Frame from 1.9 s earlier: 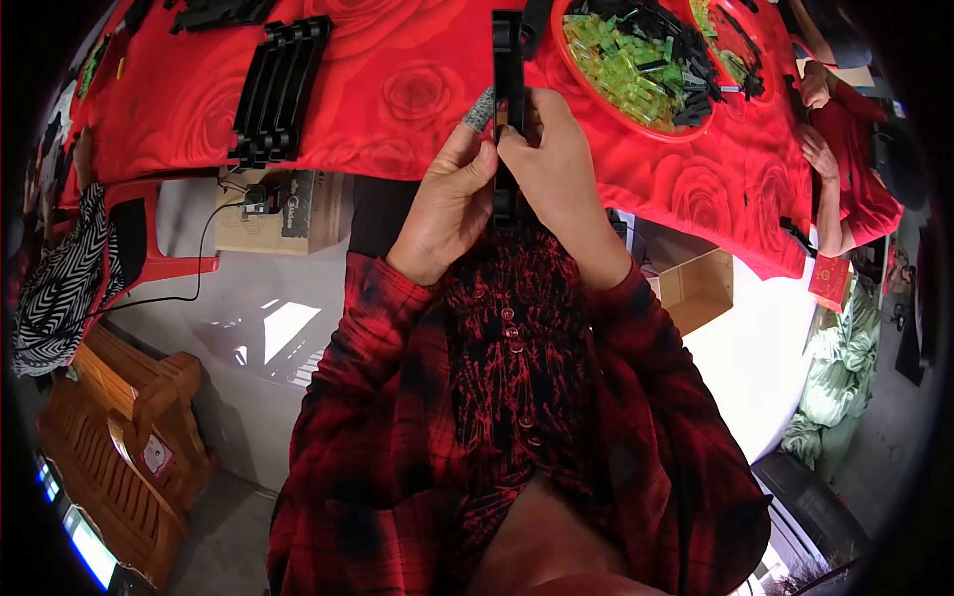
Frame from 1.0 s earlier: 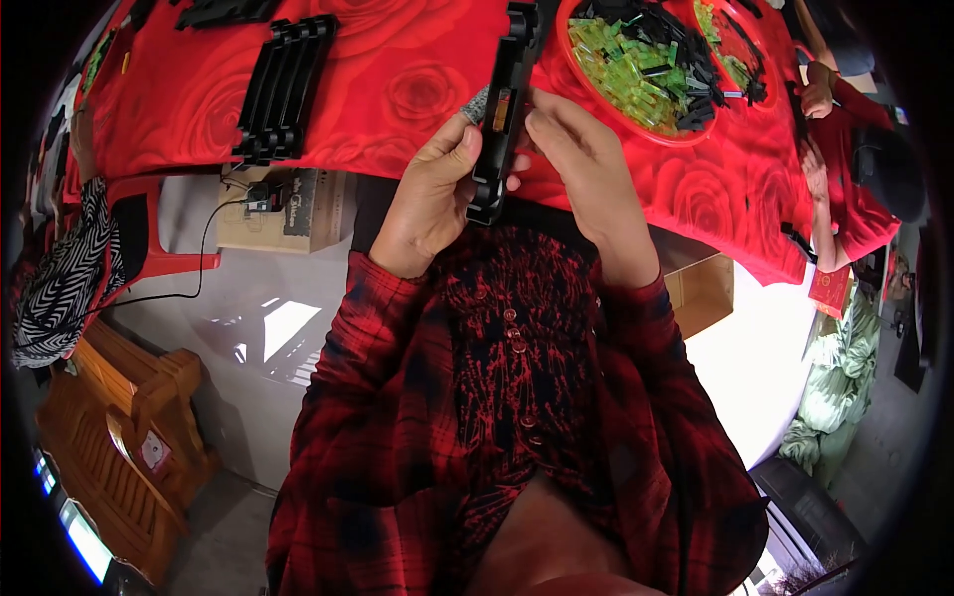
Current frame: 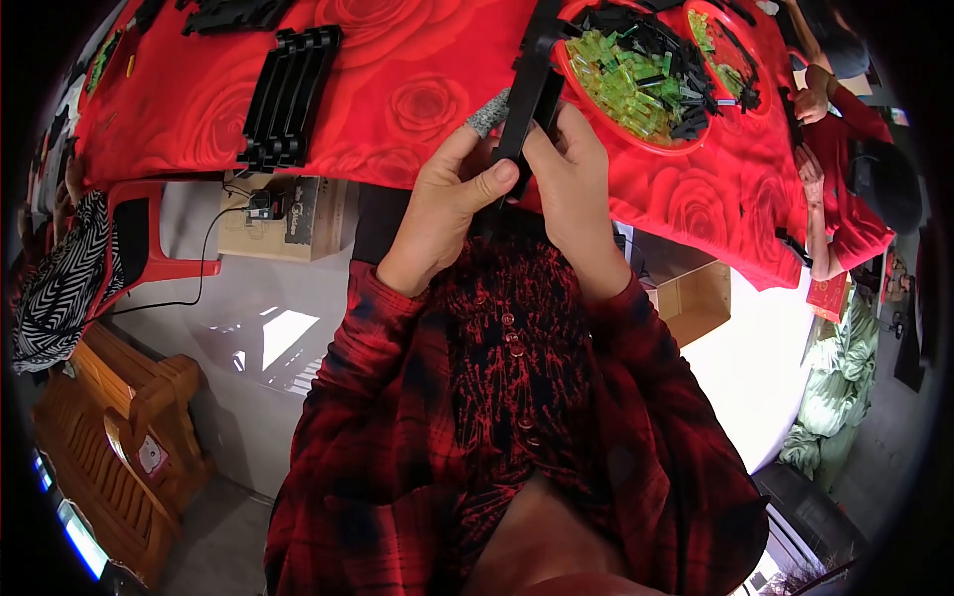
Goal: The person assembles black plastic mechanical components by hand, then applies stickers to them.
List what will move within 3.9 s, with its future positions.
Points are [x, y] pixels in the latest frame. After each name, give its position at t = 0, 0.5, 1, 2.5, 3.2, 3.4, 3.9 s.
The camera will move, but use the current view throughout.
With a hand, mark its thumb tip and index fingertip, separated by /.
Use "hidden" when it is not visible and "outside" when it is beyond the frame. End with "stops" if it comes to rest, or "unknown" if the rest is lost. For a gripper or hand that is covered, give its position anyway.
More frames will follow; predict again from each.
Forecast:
long black plastic level housing: [528, 101] [537, 124] [522, 120] [511, 123] [509, 130] stops
left hand: [519, 165]/[510, 111] [517, 183]/[488, 149] [514, 171]/[491, 119] [496, 162]/[500, 114] [471, 142]/[505, 125] [467, 141]/[508, 126] [475, 153]/[512, 124]
right hand: [522, 126]/[516, 110] [530, 139]/[508, 116] [526, 141]/[507, 129] [506, 118]/[514, 109] [571, 119]/[555, 88] [571, 125]/[552, 99] [569, 133]/[546, 110]

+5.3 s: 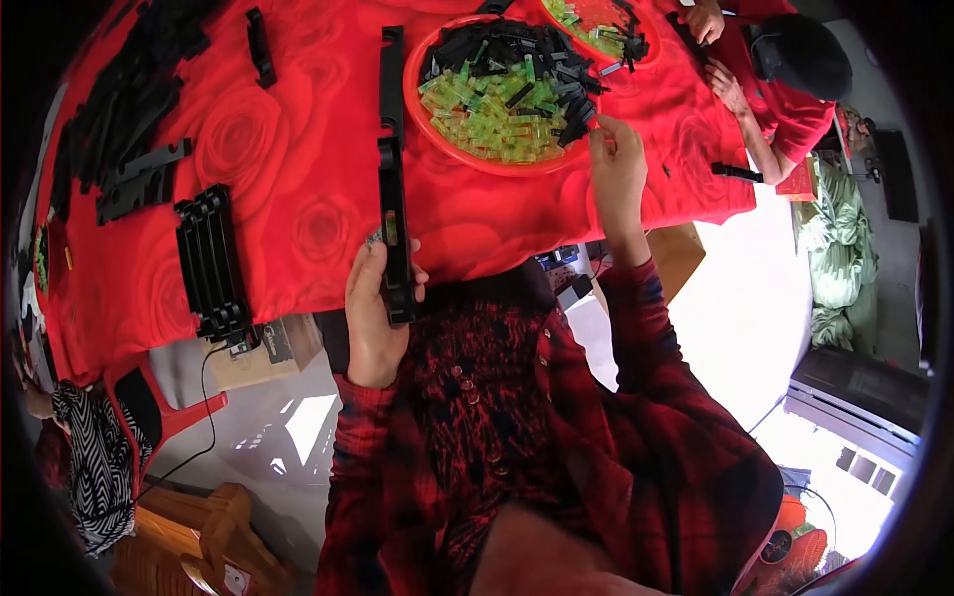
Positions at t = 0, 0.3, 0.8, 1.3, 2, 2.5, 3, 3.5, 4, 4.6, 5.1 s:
long black plastic level housing: [394, 231] [400, 238] [404, 237] [401, 237] [398, 247] [395, 249] [393, 253] [407, 254] [430, 254] [432, 263] [435, 260]
small black plastic strip: hidden hidden hidden [518, 74] [444, 210] [445, 245] [450, 263] [451, 245] [438, 253] [426, 264] [429, 266]
left hand: [369, 244]/[394, 223] [378, 253]/[400, 237] [373, 248]/[408, 239] [374, 244]/[404, 241] [371, 258]/[406, 243] [415, 281]/[404, 242] [430, 282]/[409, 243] [362, 259]/[424, 242] [397, 263]/[437, 239] [405, 267]/[441, 249] [409, 264]/[445, 258]
right hand: [596, 133]/[601, 115] [570, 89]/[567, 77] [540, 61]/[557, 59] [531, 83]/[516, 67] [460, 227]/[438, 202] [468, 244]/[449, 231] [462, 267]/[445, 225] [468, 240]/[457, 213] [453, 241]/[444, 222] [432, 250]/[433, 241] [432, 244]/[434, 237]

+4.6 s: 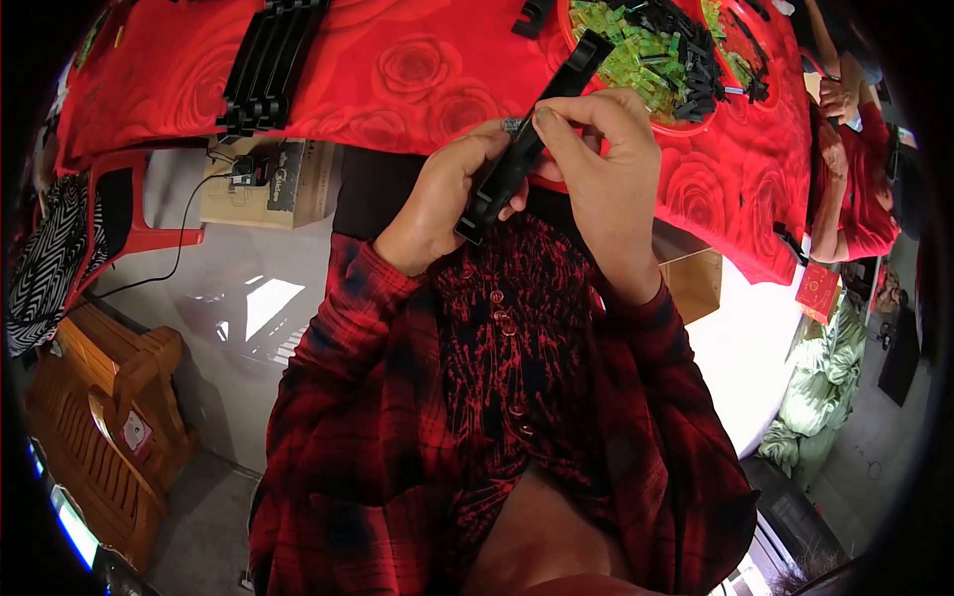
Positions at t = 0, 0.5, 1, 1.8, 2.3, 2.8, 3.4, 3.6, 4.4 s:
left hand: [493, 132]/[534, 137] [500, 131]/[536, 146] [530, 141]/[543, 161] [514, 140]/[505, 155] [520, 147]/[508, 158] [522, 146]/[532, 151] [535, 145]/[540, 155] [537, 148]/[537, 154] [527, 141]/[527, 149]
right hand: [541, 120]/[548, 113] [542, 118]/[550, 110] [543, 124]/[550, 124] [569, 124]/[567, 103] [563, 132]/[576, 97] [550, 148]/[571, 96] [531, 161]/[556, 110] [530, 166]/[553, 112] [524, 161]/[545, 106]

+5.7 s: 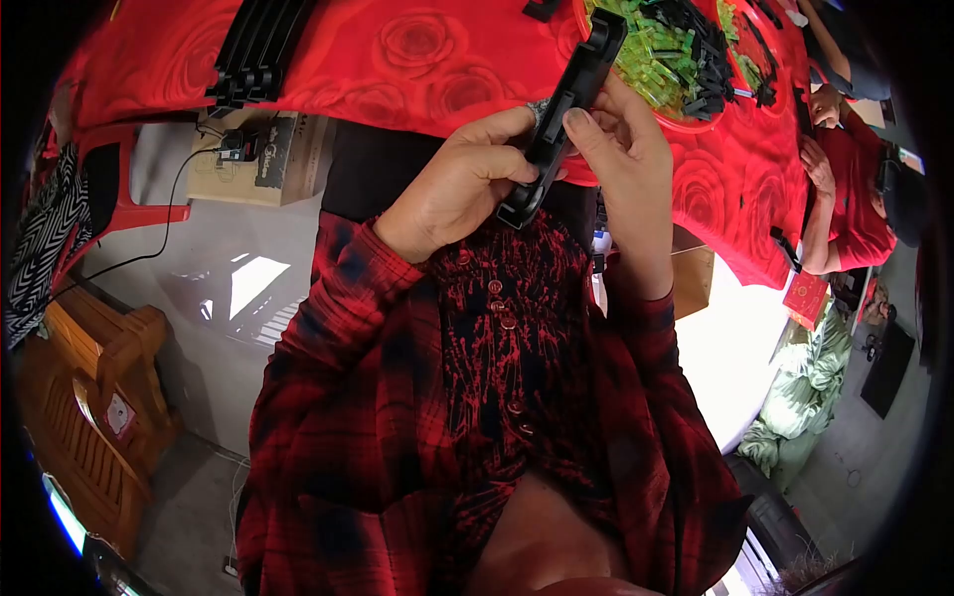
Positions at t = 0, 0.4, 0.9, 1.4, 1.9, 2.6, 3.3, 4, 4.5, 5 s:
long black plastic level housing: [560, 119] [560, 122] [550, 117] [535, 111] [532, 112] [525, 113] [537, 125] [539, 122] [546, 112] [545, 110]
left hand: [528, 173]/[567, 122] [526, 168]/[569, 121] [539, 132]/[551, 120] [529, 123]/[536, 120] [523, 128]/[526, 115] [522, 124]/[522, 111] [521, 155]/[538, 123] [511, 165]/[555, 123] [513, 161]/[553, 112] [517, 163]/[553, 107]
right hand: [570, 116]/[587, 70] [576, 111]/[595, 67] [558, 129]/[579, 73] [537, 137]/[580, 82] [540, 125]/[550, 89] [531, 124]/[545, 102] [550, 121]/[557, 110] [556, 142]/[562, 131] [559, 155]/[562, 143] [567, 148]/[574, 135]

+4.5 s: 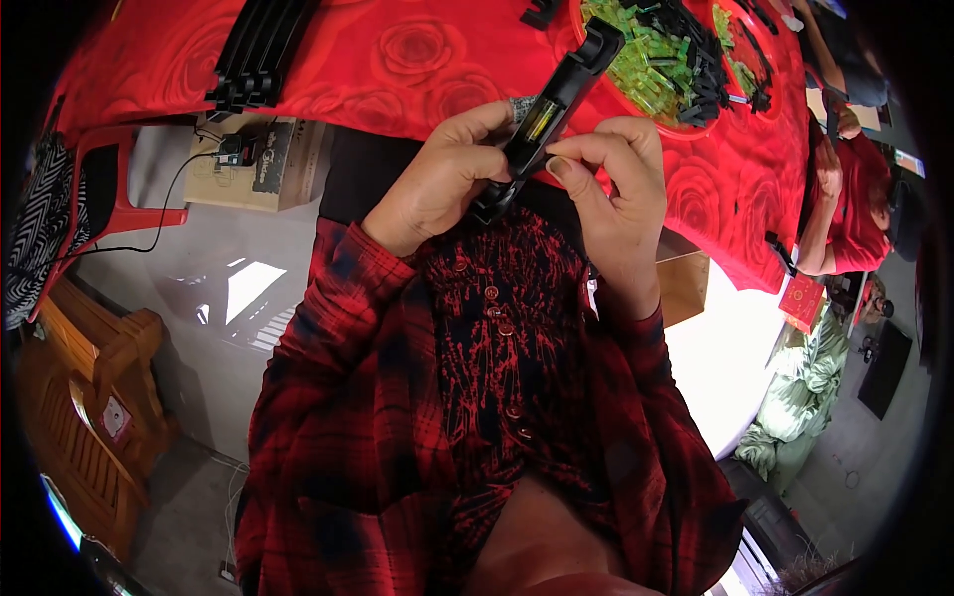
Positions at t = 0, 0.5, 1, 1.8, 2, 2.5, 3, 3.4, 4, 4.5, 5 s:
long black plastic level housing: [543, 121] [541, 119] [541, 122] [550, 137] [547, 141] [551, 139] [546, 145] [541, 149] [546, 128] stops
small black plastic strip: [538, 164] [545, 156] [537, 135] [547, 137] [544, 141] [548, 139] [546, 144] hidden hidden hidden hidden
left hand: [510, 169]/[549, 120] [513, 171]/[550, 115] [518, 172]/[550, 115] [518, 186]/[553, 126] [521, 189]/[553, 127] [521, 188]/[554, 125] [546, 176]/[559, 134] [544, 160]/[552, 147] [539, 148]/[532, 139] [536, 146]/[528, 132] [533, 143]/[524, 150]
right hand: [555, 163]/[558, 151] [563, 156]/[570, 143] [559, 128]/[565, 120] [569, 119]/[575, 118] [568, 123]/[574, 124] [569, 122]/[578, 124] [569, 128]/[578, 131] [557, 138]/[563, 136] [552, 151]/[563, 135] [543, 161]/[556, 133] [581, 117]/[599, 81]

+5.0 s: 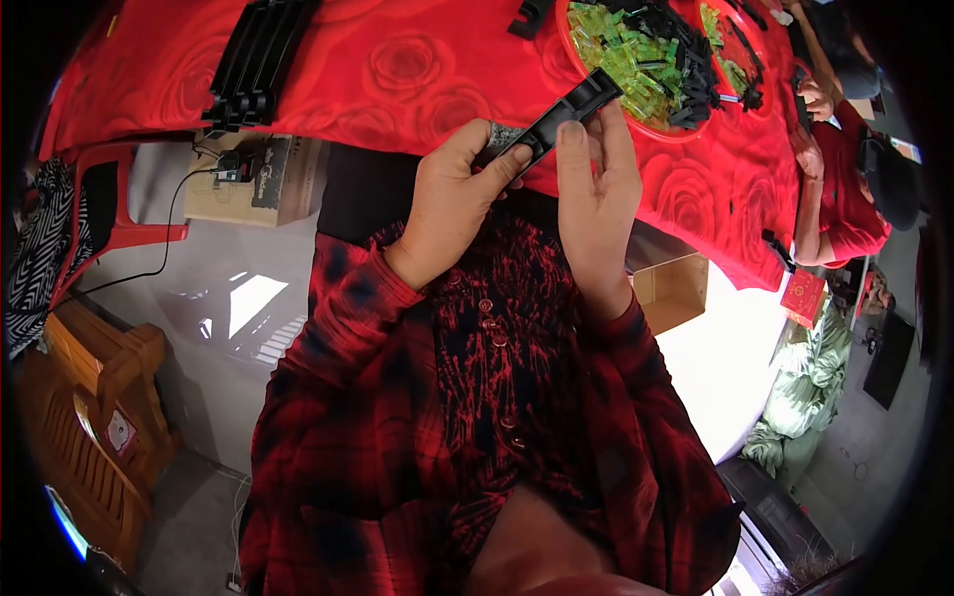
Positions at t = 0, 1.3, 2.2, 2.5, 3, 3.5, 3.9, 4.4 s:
long black plastic level housing: [534, 140] [549, 142] [558, 136] [552, 136] [545, 140] [530, 126] [500, 67] [464, 62]
left hand: [524, 153]/[516, 160] [500, 196]/[549, 137] [533, 152]/[542, 160] [538, 156]/[547, 156] [526, 146]/[535, 152] [491, 82]/[490, 23] [497, 75]/[510, 75] [466, 69]/[479, 62]
right hand: [570, 126]/[588, 88] [599, 104]/[602, 74] [609, 108]/[614, 77] [597, 110]/[607, 75] [589, 117]/[621, 75] [574, 153]/[576, 121] [532, 132]/[558, 96] [496, 152]/[506, 110]

